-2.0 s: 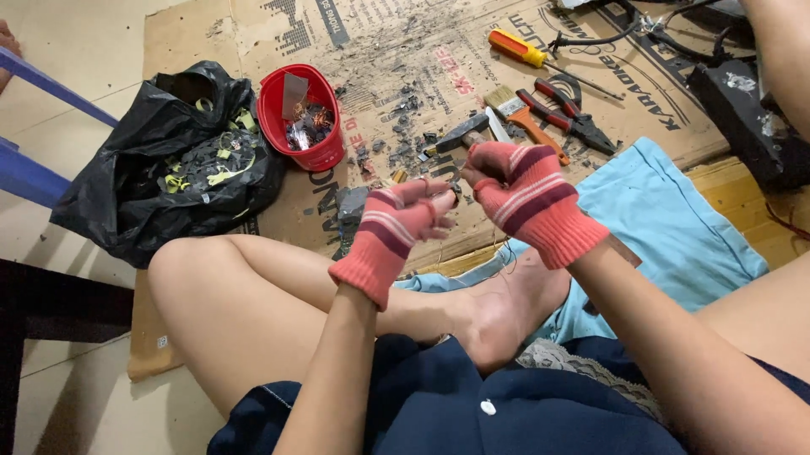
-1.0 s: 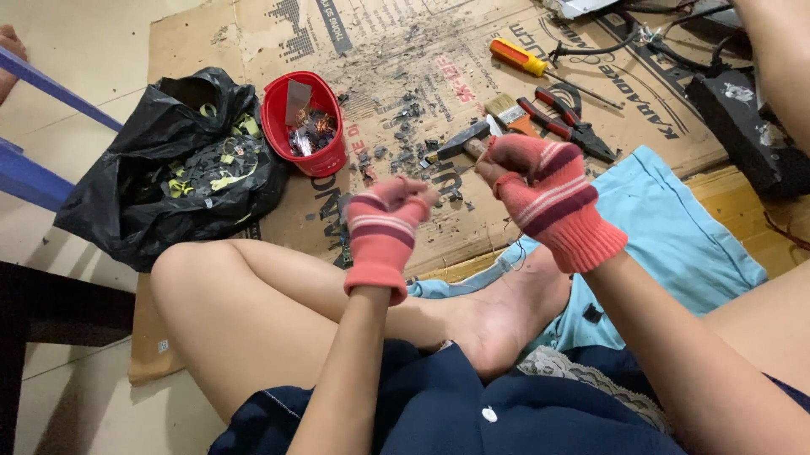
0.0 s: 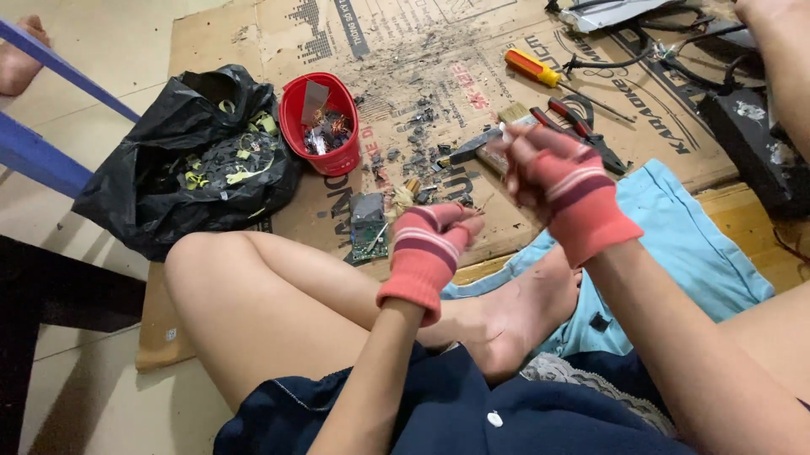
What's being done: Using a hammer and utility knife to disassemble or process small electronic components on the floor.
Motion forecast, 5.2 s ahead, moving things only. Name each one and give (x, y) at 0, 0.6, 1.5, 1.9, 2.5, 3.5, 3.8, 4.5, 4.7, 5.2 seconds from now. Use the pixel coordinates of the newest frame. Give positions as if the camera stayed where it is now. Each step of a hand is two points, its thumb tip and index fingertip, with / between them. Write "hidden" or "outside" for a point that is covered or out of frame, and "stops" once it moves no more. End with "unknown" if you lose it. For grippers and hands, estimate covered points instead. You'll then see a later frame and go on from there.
thin copper wire: (509, 177) (526, 205) (530, 232) (533, 196) (458, 226) (496, 206) (484, 213) (513, 202) (531, 185) (513, 187)
small dark coil core: (476, 215) (481, 198) (391, 194) (423, 222) (445, 209) (448, 214) (410, 203) (505, 209) (490, 224) (453, 209)
left hand: (478, 226)/(475, 216) (487, 209)/(483, 181) (407, 199)/(396, 187) (431, 232)/(427, 218) (447, 193)/(445, 183) (442, 205)/(446, 204) (420, 203)/(419, 199) (513, 215)/(507, 191) (492, 222)/(487, 209) (463, 219)/(458, 210)
right hand: (507, 144)/(504, 134) (523, 151)/(524, 169) (498, 178)/(501, 176) (556, 152)/(533, 163) (463, 223)/(447, 230) (492, 192)/(497, 207) (490, 204)/(487, 222) (516, 168)/(507, 178) (569, 131)/(550, 150) (525, 127)/(511, 143)

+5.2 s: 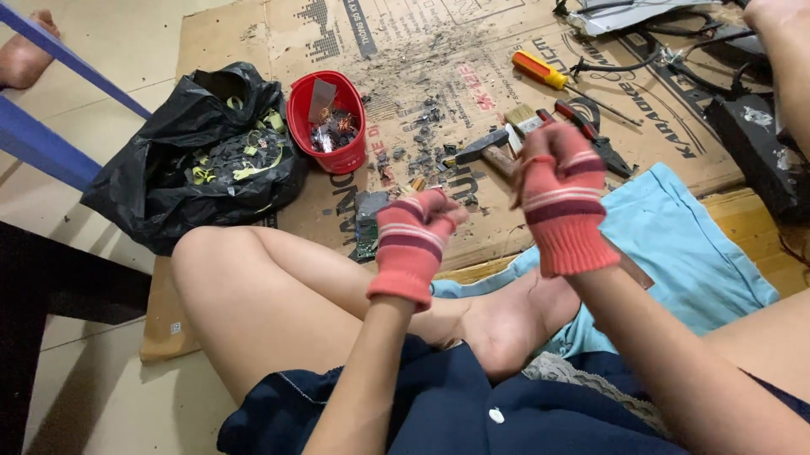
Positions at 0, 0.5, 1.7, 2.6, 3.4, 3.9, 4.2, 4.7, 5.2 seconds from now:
thin copper wire: (518, 187) (479, 202) (490, 213) (483, 218) (533, 229) (550, 176) (532, 200) (543, 166) (544, 189)
small dark coil core: (457, 209) (462, 207) (461, 204) (422, 215) hidden hidden hidden hidden hidden
left hand: (467, 219)/(462, 210) (458, 197)/(463, 190) (462, 215)/(453, 192) (423, 215)/(419, 204) (299, 161)/(239, 136) (517, 240)/(524, 248) (478, 174)/(480, 192) (493, 197)/(503, 210) (526, 214)/(534, 228)
right hand: (530, 128)/(516, 143) (489, 192)/(482, 204) (498, 212)/(483, 208) (499, 222)/(470, 222) (515, 168)/(505, 184) (564, 130)/(544, 139) (558, 208)/(532, 201) (529, 155)/(530, 178) (547, 180)/(542, 193)

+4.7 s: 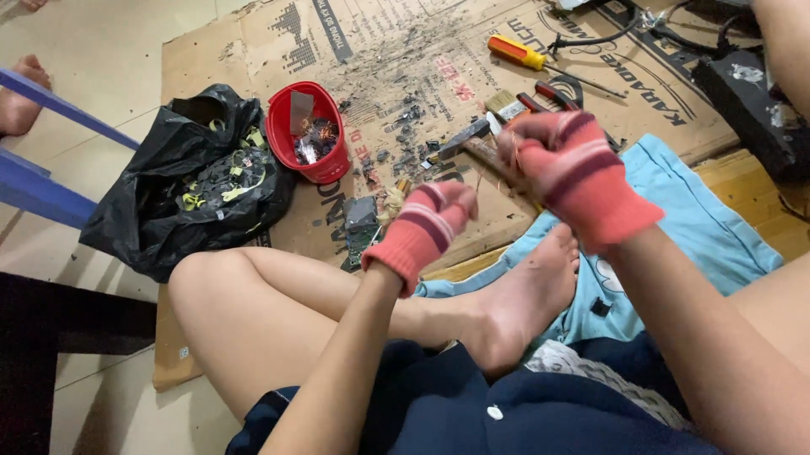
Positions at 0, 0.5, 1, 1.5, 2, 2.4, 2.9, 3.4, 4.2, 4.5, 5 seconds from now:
thin copper wire: (513, 158) (517, 181) (519, 176) (505, 163) (522, 165) (469, 181) (426, 228) (400, 258) (349, 176) (329, 145) (329, 145)
left hand: (467, 194)/(480, 205) (500, 209)/(511, 222) (510, 212)/(520, 211) (474, 169)/(490, 179) (532, 189)/(524, 188) (455, 171)/(457, 166) (441, 185)/(454, 194) (361, 234)/(393, 244) (264, 113)/(282, 132) (266, 132)/(276, 152) (391, 238)/(383, 249)
right hand: (495, 149)/(500, 171) (521, 171)/(518, 185) (527, 173)/(522, 152) (502, 156)/(494, 164) (522, 148)/(526, 136) (493, 191)/(476, 197) (450, 232)/(455, 222) (448, 241)/(422, 228) (514, 244)/(498, 243) (534, 227)/(523, 220) (478, 278)/(475, 283)

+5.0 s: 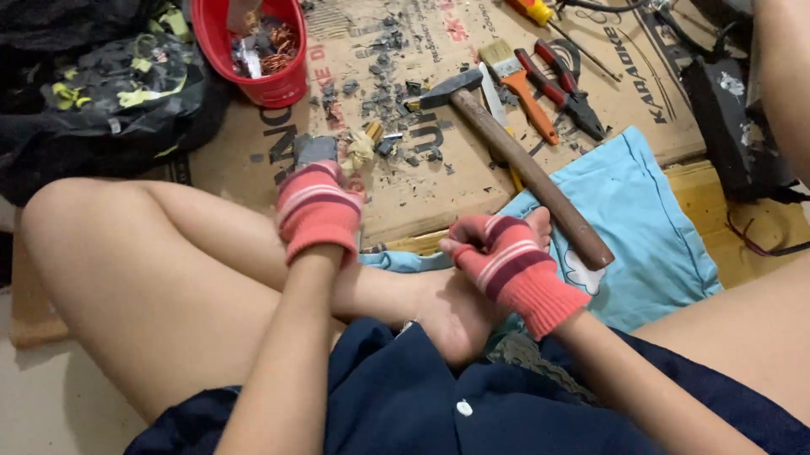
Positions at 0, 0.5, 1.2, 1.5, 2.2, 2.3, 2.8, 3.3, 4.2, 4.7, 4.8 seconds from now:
wooden-handled hammer: (513, 157) (513, 157) (497, 121) (555, 79) (596, 90) (626, 72) stops
orange-handled paintbrush: (516, 83) (516, 83) (516, 83) (516, 83) (516, 83) (508, 69) (639, 19) (692, 63) (529, 182) (522, 125) (519, 127)
yellow-handled knife: (499, 116) (499, 116) (499, 116) (499, 116) (499, 116) (499, 116) (499, 116) (546, 93) (381, 164) (408, 185) (405, 191)
small black electronic component: hidden hidden hidden (364, 121) (394, 182) (395, 182) hidden hidden hidden hidden hidden
left hand: (342, 177)/(329, 188) (379, 160)/(359, 153) (384, 167)/(380, 135) (372, 131)/(369, 103) (381, 173)/(388, 167) (381, 173)/(388, 167) (518, 162)/(507, 167) (576, 145)/(558, 152) (441, 231)/(431, 230) (434, 254)/(417, 245) (434, 262)/(413, 250)
right hand: (452, 246)/(447, 251) (457, 248)/(447, 243) (511, 181)/(525, 142) (574, 148)/(588, 118) (555, 112)/(566, 103) (557, 97)/(565, 86) (684, 60)/(685, 50) (639, 109)/(642, 117) (555, 184)/(519, 179) (527, 146)/(517, 124) (518, 137)/(517, 119)

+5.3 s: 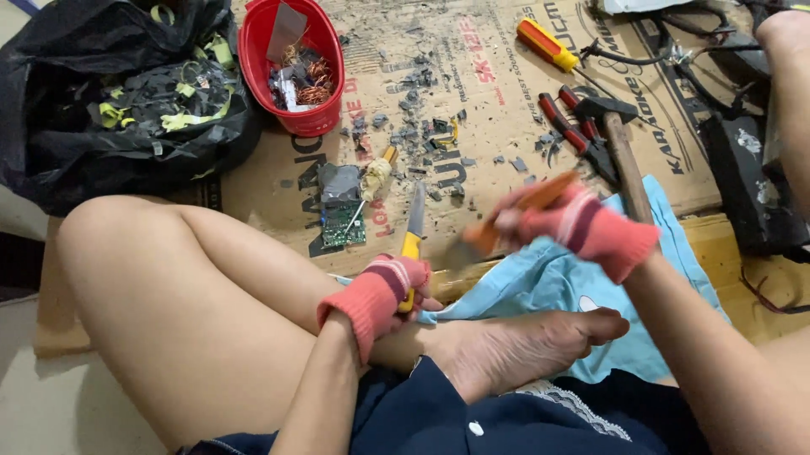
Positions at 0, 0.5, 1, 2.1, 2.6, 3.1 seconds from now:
orange-handled paintbrush: (500, 225) (557, 202) (523, 164) (564, 113) (513, 89) (470, 111)
yellow-handled knife: (413, 240) (459, 239) (387, 195) (412, 194) (405, 194) (383, 176)
left hand: (426, 283)/(420, 288) (458, 286)/(463, 289) (410, 230)/(413, 228) (427, 223)/(429, 221) (424, 220)/(423, 217) (420, 210)/(415, 210)
right hand: (506, 226)/(491, 211) (567, 205)/(547, 194) (532, 176)/(525, 168) (570, 122)/(574, 119) (522, 86)/(532, 78) (483, 109)/(488, 104)

